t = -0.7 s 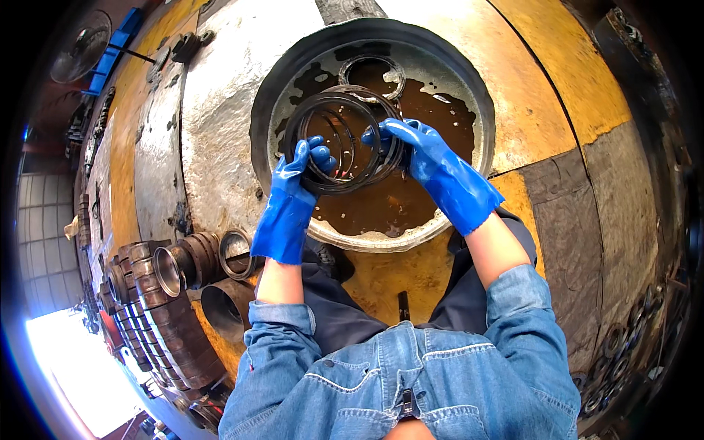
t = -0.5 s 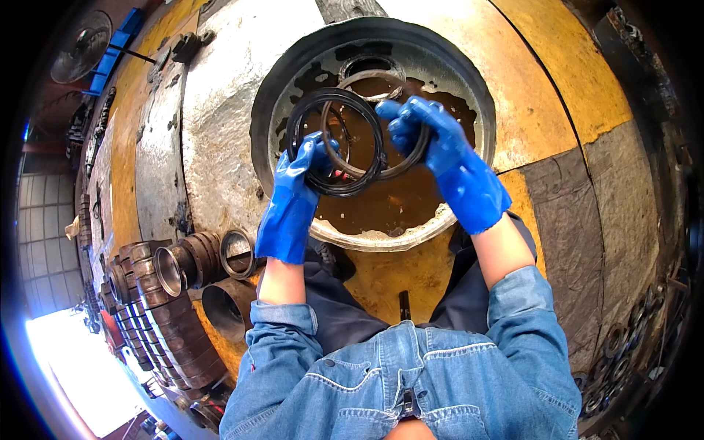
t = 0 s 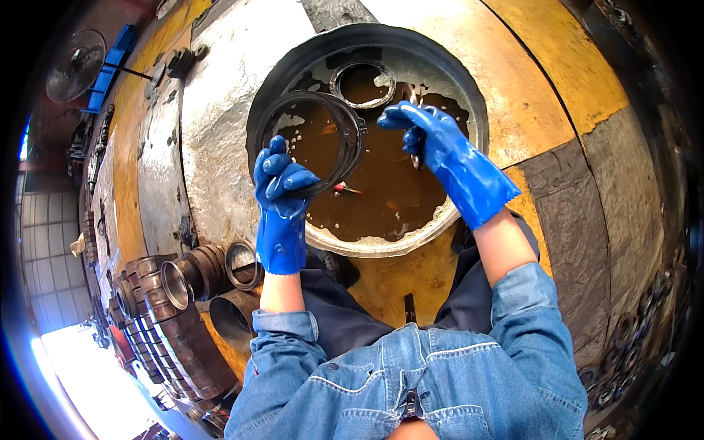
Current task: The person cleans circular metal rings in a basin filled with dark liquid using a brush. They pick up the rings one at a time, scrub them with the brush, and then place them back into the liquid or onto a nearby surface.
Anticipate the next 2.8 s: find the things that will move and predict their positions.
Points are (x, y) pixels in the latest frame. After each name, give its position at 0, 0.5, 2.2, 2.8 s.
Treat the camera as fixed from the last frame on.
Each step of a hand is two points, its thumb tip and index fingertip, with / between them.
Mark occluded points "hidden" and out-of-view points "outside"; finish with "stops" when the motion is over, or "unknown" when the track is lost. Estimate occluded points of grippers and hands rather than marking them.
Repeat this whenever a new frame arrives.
bunch of dark metal rings: (311, 145) (336, 149) (341, 151) (348, 151)
thin metal ring: (414, 126) (379, 137) (401, 136) (407, 132)
left hand: (267, 151)/(281, 138) (300, 153)/(320, 141) (308, 157)/(329, 144) (307, 152)/(337, 141)
right hand: (404, 103)/(389, 111) (380, 127)/(365, 133) (391, 136)/(400, 145) (396, 133)/(413, 141)

